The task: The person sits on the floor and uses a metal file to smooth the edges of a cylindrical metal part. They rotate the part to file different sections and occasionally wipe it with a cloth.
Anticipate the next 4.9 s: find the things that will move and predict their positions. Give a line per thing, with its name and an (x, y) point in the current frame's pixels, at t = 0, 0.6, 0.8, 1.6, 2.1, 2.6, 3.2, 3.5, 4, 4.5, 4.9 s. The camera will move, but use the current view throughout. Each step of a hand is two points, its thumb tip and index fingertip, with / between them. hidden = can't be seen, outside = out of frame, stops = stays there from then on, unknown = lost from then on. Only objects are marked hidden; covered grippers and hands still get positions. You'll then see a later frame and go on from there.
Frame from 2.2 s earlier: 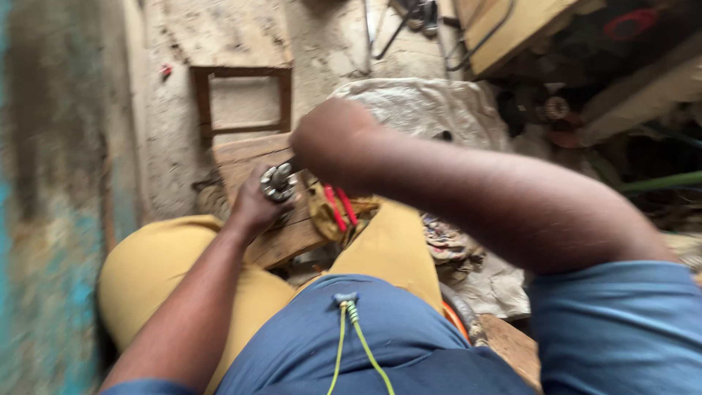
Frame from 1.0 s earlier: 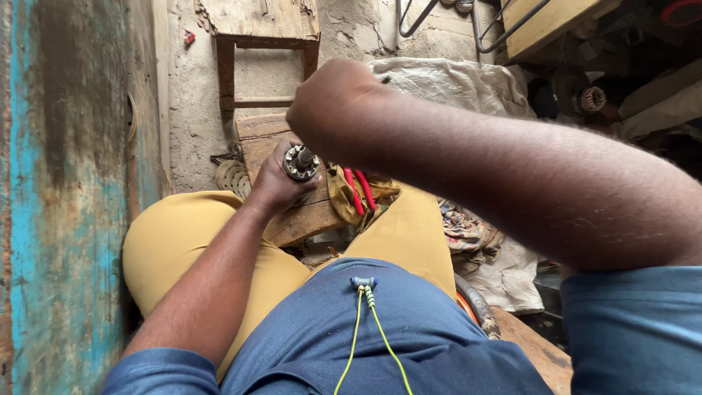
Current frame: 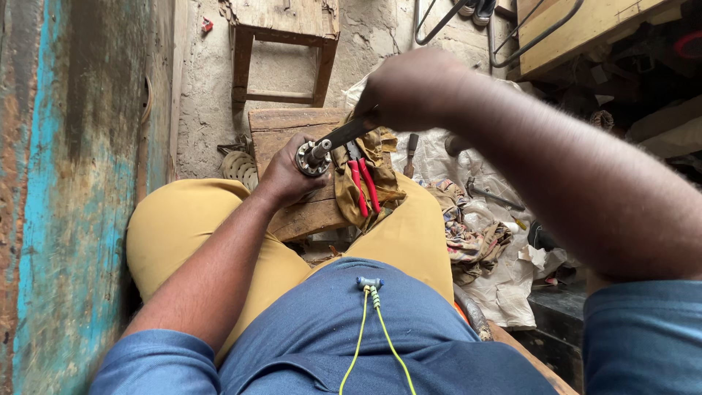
flat metal file: (353, 128) (356, 116) (344, 140) (341, 145) (339, 147) (354, 144) (352, 141) (350, 139) (366, 141) (363, 145) (347, 148)
left hand: (328, 181)/(316, 150) (340, 175)/(309, 142) (329, 181)/(317, 146) (324, 177)/(314, 144) (326, 177)/(317, 144) (324, 178)/(315, 143) (323, 177)/(314, 141) (323, 178)/(315, 143) (325, 183)/(315, 145) (331, 181)/(320, 142) (350, 176)/(326, 119)
right hand: (375, 122)/(370, 122) (356, 130)/(371, 121) (361, 135)/(377, 133) (370, 142)/(391, 139) (369, 144)/(390, 146) (390, 144)/(385, 130) (365, 134)/(383, 138) (385, 121)/(394, 117) (401, 129)/(392, 125) (394, 134)/(402, 131) (384, 145)/(395, 144)

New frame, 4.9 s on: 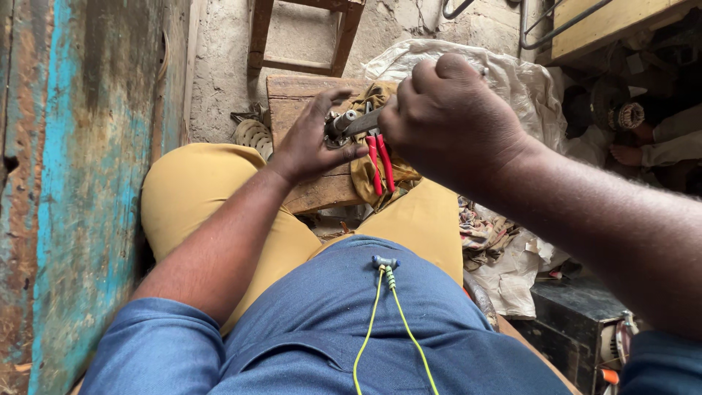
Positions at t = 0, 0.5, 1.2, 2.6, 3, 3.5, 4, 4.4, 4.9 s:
flat metal file: (373, 120) (389, 73) (386, 106) (383, 101) (385, 98) (384, 94) (373, 107) (376, 124) (376, 124)
red-handled pliers: (378, 154) (376, 149) (374, 145) (470, 89) (486, 73) (379, 148) (368, 153) stops
left hand: (369, 153)/(349, 88) (356, 122)/(359, 112) (365, 135)/(372, 106) (363, 134)/(374, 107) (361, 135)/(369, 110) (365, 135)/(370, 106) (358, 154)/(322, 83) (343, 143)/(331, 114) (343, 144)/(331, 114)
right hand: (413, 119)/(427, 119) (360, 139)/(346, 98) (369, 168)/(380, 157) (509, 135)/(517, 114) (496, 140)/(506, 121) (375, 179)/(383, 159) (385, 86)/(374, 49) (387, 102)/(383, 125) (391, 117)/(385, 134)

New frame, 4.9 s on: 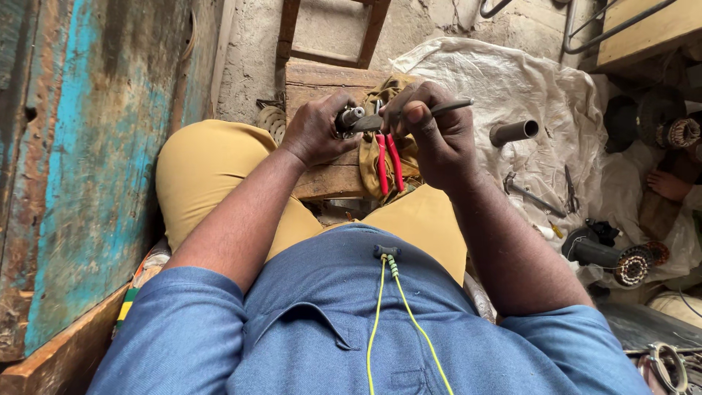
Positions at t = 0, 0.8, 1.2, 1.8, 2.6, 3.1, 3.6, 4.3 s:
cylindrical metal rotor with shaft: (346, 121) (344, 116) (353, 118) (354, 114) (356, 111) stops
flat metal file: (400, 116) (402, 123) (409, 129) (390, 128) (391, 118) (380, 123) (371, 125) (372, 135)
left hand: (361, 139)/(352, 107) (356, 142)/(353, 109) (369, 138)/(354, 92) (362, 138)/(350, 108) stops
right hand: (417, 110)/(407, 128) (411, 128)/(396, 134) (401, 122)/(382, 127) (397, 152)/(383, 123) (385, 120)/(401, 126) (393, 124)/(404, 131) (399, 130)/(402, 136) (401, 131)/(407, 137)

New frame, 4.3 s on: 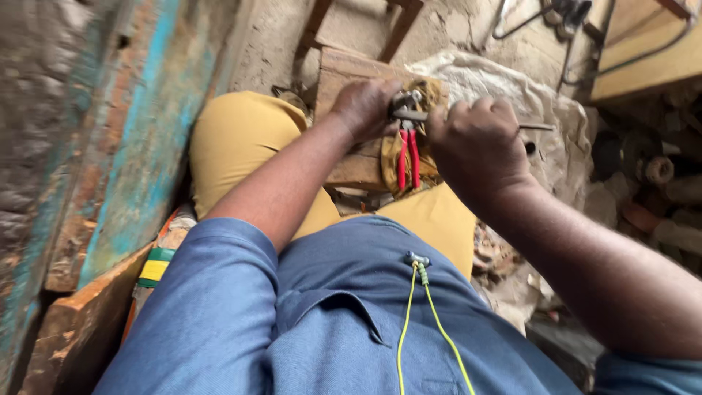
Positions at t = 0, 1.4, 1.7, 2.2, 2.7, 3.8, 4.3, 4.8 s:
cylindrical metal rotor with shaft: (401, 105) (400, 111) (401, 112) (397, 116) stops
flat metal file: (455, 121) (492, 94) (522, 132) (426, 166) (391, 155) stops
left hand: (404, 128)/(393, 98) (399, 127)/(395, 96) (408, 123)/(397, 99) (404, 136)/(413, 76) (406, 138)/(411, 78) (397, 139)/(398, 108) stops
right hand: (453, 128)/(458, 135) (503, 107)/(500, 97) (522, 146)/(520, 133) (441, 188)/(436, 184) (398, 164)/(402, 143) (412, 130)/(416, 126) (394, 160)/(403, 157) (384, 170)/(405, 147)

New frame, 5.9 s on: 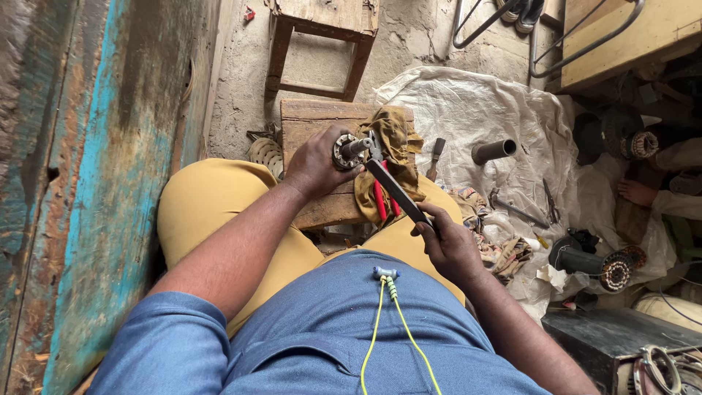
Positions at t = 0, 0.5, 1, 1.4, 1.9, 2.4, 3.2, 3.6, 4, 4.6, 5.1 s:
flat metal file: (398, 194) (401, 189) (393, 187) (391, 187) (395, 186) (397, 177) (347, 113) (339, 124) (368, 154) (357, 140) (388, 146)
left hand: (362, 171)/(347, 134) (363, 175)/(347, 139) (363, 173)/(352, 148) (362, 174)/(351, 144) (361, 176)/(350, 144) (362, 174)/(350, 138) (358, 177)/(352, 150) (354, 178)/(351, 153) (353, 174)/(352, 145) (353, 175)/(356, 142) (365, 167)/(344, 132)
right hand: (419, 227)/(419, 205) (424, 219)/(422, 197) (420, 218)/(419, 199) (417, 215)/(417, 198) (423, 217)/(422, 199) (420, 206)/(413, 193) (375, 143)/(371, 120) (380, 155)/(374, 132) (389, 168)/(384, 142) (394, 165)/(389, 145) (408, 169)/(407, 151)

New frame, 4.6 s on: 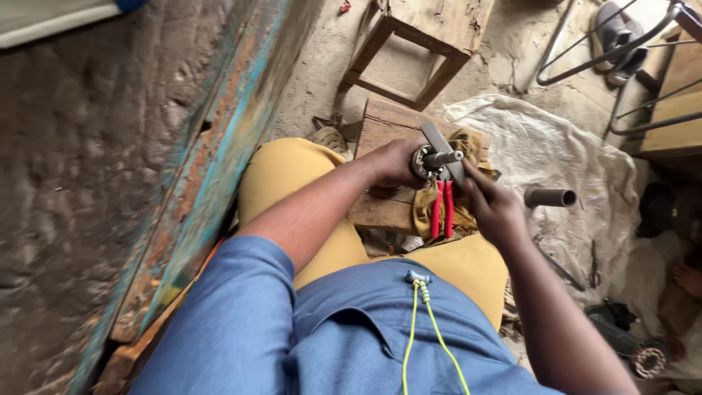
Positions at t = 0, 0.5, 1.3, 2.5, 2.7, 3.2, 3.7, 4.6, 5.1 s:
cylindrical metal rotor with shaft: (426, 161) (428, 158) (431, 160) (424, 161) (428, 164) (390, 133) (410, 151) (416, 163) (420, 164)
flat metal file: (448, 157) (471, 170) (440, 193) (454, 204) (463, 198) (497, 227) (480, 221) (449, 201) (467, 200)
left hand: (425, 188)/(436, 158) (438, 183)/(427, 146) (430, 184)/(431, 157) (424, 185)/(432, 151) (428, 186)/(431, 153) (398, 114)/(395, 128) (416, 175)/(400, 142) (408, 188)/(393, 155) (409, 188)/(399, 150)
right hand: (469, 190)/(468, 170) (478, 198)/(480, 180) (448, 232)/(450, 204) (464, 249)/(468, 224) (464, 238)/(470, 214) (489, 263)/(499, 240) (472, 253)/(487, 229) (451, 235)/(462, 209) (462, 235)/(473, 214)

